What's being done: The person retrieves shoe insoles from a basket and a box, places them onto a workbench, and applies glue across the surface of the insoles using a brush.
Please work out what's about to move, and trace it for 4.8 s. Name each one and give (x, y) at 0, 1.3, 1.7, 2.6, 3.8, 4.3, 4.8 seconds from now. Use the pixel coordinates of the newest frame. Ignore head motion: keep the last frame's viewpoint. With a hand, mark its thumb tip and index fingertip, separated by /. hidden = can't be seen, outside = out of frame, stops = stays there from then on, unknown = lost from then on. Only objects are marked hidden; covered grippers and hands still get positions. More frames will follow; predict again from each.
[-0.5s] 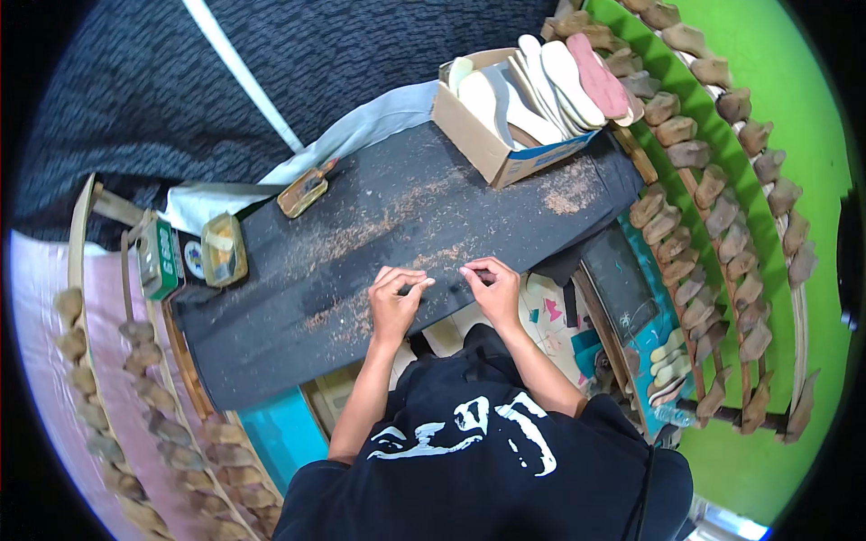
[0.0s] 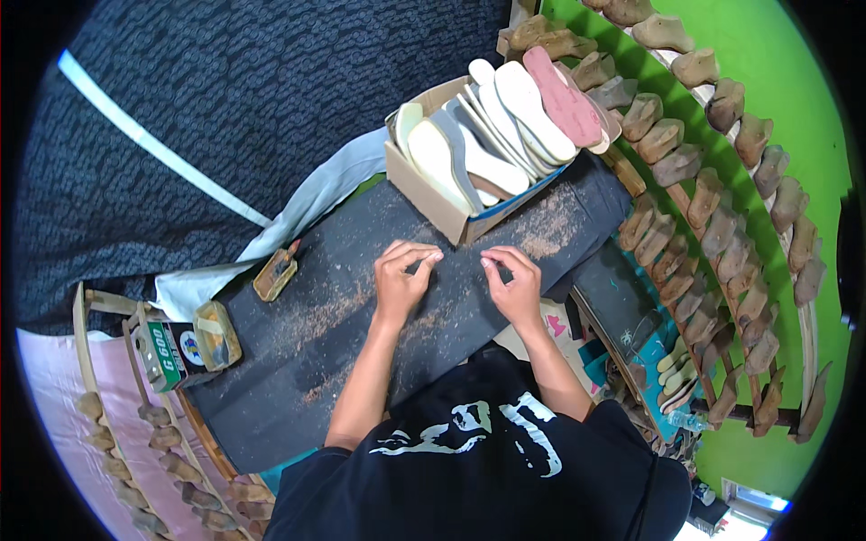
insole with cream and tan sides: (436, 162) (416, 156) (382, 275) (341, 349) stops
glue brush with reddish handle: (286, 261) (286, 261) (286, 261) (286, 261) (286, 261) (289, 256) (246, 268)
left hand: (433, 253)/(434, 252) (381, 148)/(375, 137) (325, 302)/(319, 293) (329, 384)/(316, 362) (331, 374)/(314, 366) (292, 333)/(273, 319) (286, 291)/(264, 273)
right hand: (485, 262)/(486, 256) (458, 191)/(458, 165) (435, 252)/(436, 243) (384, 338)/(380, 324) (380, 356)/(367, 325) (307, 240)/(314, 234) (264, 252)/(265, 247)

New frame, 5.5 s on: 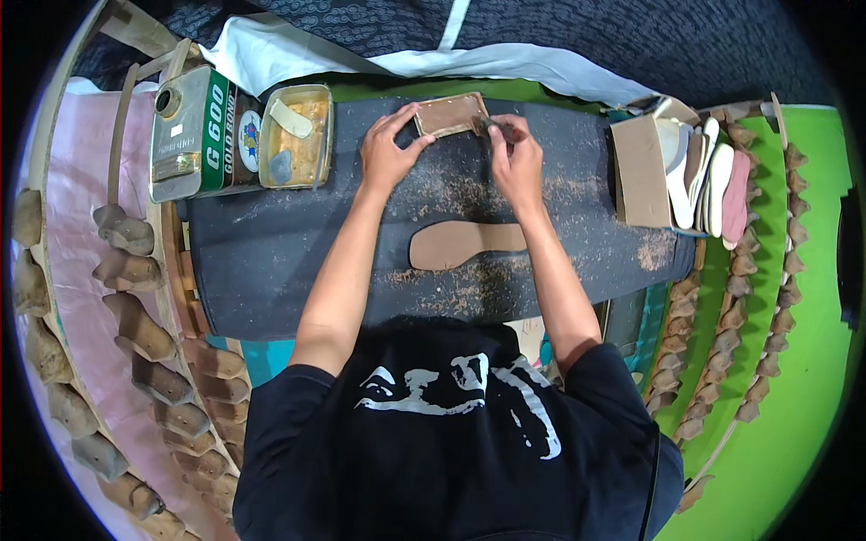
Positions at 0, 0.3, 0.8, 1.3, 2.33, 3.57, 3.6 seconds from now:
glue brush with reddish handle: (492, 128) (538, 194) (510, 250) (536, 248) (488, 252) (430, 263) (430, 265)
left hand: (434, 138)/(418, 105) (429, 150)/(410, 117) (431, 269)/(413, 226) (430, 265)/(413, 226) stops
right hand: (499, 131)/(500, 124) (537, 183)/(541, 172) (482, 240)/(496, 233) (506, 234)/(519, 230) (474, 239)/(483, 236) (423, 261)/(427, 251) (427, 261)/(434, 253)

